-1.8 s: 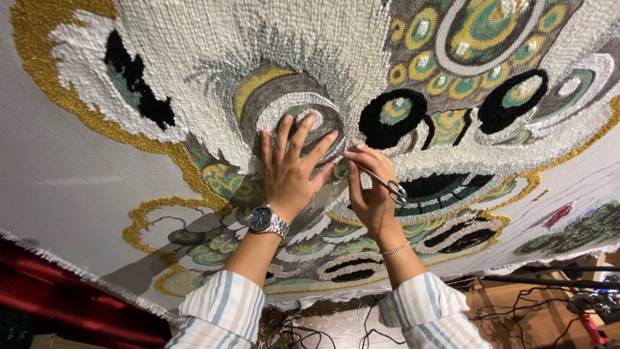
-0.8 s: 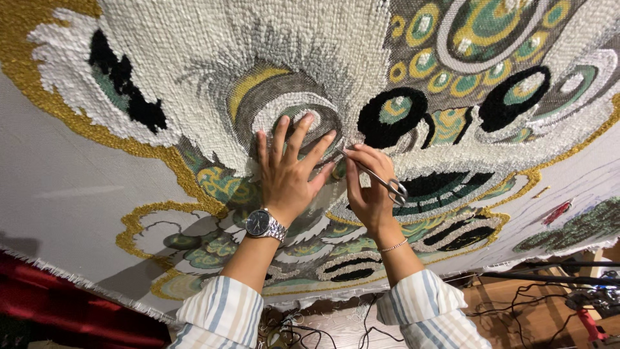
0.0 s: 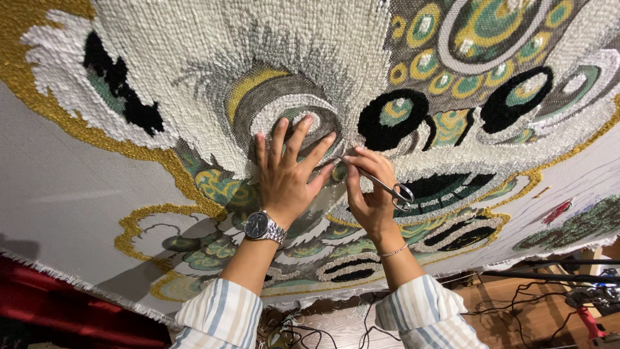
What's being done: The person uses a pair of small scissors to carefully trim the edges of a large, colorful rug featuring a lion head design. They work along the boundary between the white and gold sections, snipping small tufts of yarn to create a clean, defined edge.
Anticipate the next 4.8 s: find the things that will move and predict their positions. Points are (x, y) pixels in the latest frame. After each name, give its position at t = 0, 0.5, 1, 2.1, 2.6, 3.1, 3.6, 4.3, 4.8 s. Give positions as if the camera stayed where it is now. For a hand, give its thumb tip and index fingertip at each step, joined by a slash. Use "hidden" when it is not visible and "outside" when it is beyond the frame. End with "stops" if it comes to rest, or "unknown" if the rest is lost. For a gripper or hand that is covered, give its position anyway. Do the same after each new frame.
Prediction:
small silver scissors: (384, 186) (380, 186) (366, 181) (374, 186) (371, 193) (370, 190) (367, 194) (363, 191) (363, 190)
left hand: (333, 166)/(332, 138) (330, 164)/(333, 137) (328, 163)/(332, 136) (328, 164)/(331, 135) (327, 167)/(332, 136) (322, 165)/(331, 139) stops
right hand: (351, 165)/(350, 157) (347, 166)/(347, 157) (340, 165)/(341, 155) (343, 166)/(343, 157) (339, 171)/(340, 166) (338, 168)/(340, 160) (339, 174)/(338, 169) (335, 171)/(336, 166) (334, 170)/(334, 164)

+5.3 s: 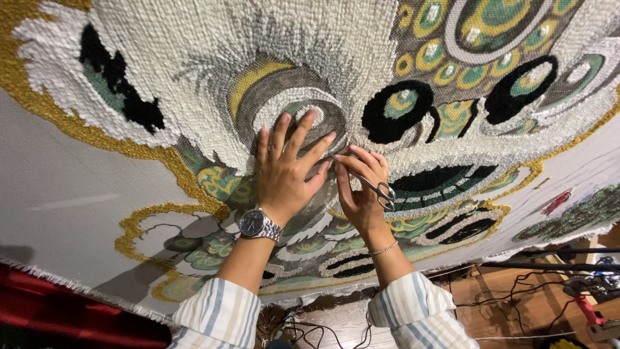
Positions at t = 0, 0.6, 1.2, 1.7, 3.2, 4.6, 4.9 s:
small silver scissors: (369, 185) (373, 187) (367, 183) (368, 186) (396, 180) (393, 172) (396, 174)
left hand: (326, 163)/(333, 135) (325, 160)/(333, 136) (324, 159)/(331, 134) (322, 157)/(330, 134) (334, 155)/(334, 137) (340, 141)/(338, 131) (341, 141)/(339, 130)
right hand: (339, 164)/(340, 159) (341, 166)/(340, 160) (337, 163)/(339, 156) (338, 165)/(340, 159) (362, 155)/(365, 149) (358, 149)/(359, 139) (359, 150)/(359, 142)

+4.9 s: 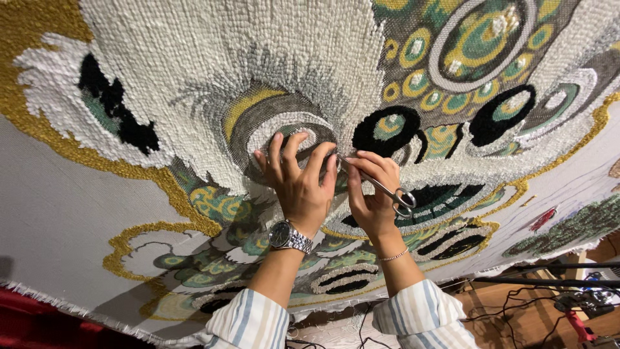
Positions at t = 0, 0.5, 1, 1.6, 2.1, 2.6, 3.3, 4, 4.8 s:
small silver scissors: (386, 190) (391, 190) (402, 192) (397, 195) (376, 199) (332, 212) (326, 205) (330, 204) (319, 204)
left hand: (333, 157)/(330, 147) (324, 163)/(330, 149) (308, 181)/(311, 170) (241, 173)/(245, 142) (267, 184)/(258, 153) (269, 178)/(257, 143) (278, 176)/(258, 142) (283, 181)/(262, 142) (273, 180)/(259, 139)
right hand: (350, 166)/(350, 159) (355, 168)/(355, 162) (367, 175)/(366, 164) (362, 181)/(357, 175) (343, 193)/(340, 184) (305, 196)/(303, 190) (303, 190)/(298, 184) (306, 191)/(301, 183) (297, 192)/(294, 189)

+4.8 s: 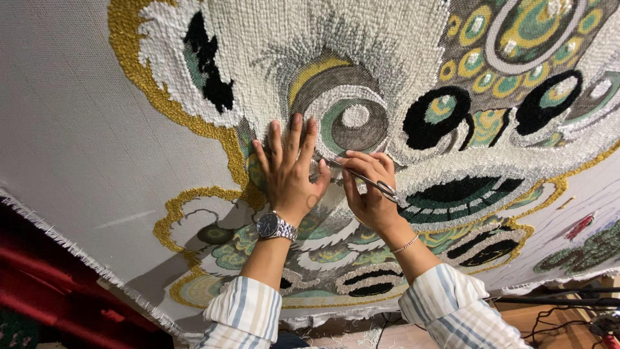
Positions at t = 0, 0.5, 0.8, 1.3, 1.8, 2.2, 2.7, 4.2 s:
small silver scissors: (366, 179) (361, 179) (364, 177) (363, 176) (362, 173) (360, 174) (361, 173) (370, 165)
right hand: (345, 169)/(345, 164) (341, 169)/(337, 159) (341, 166)/(340, 160) (340, 166)/(339, 161) (341, 163)/(339, 157) (337, 158)/(334, 151) (338, 159)/(336, 154) (339, 150)/(333, 145)

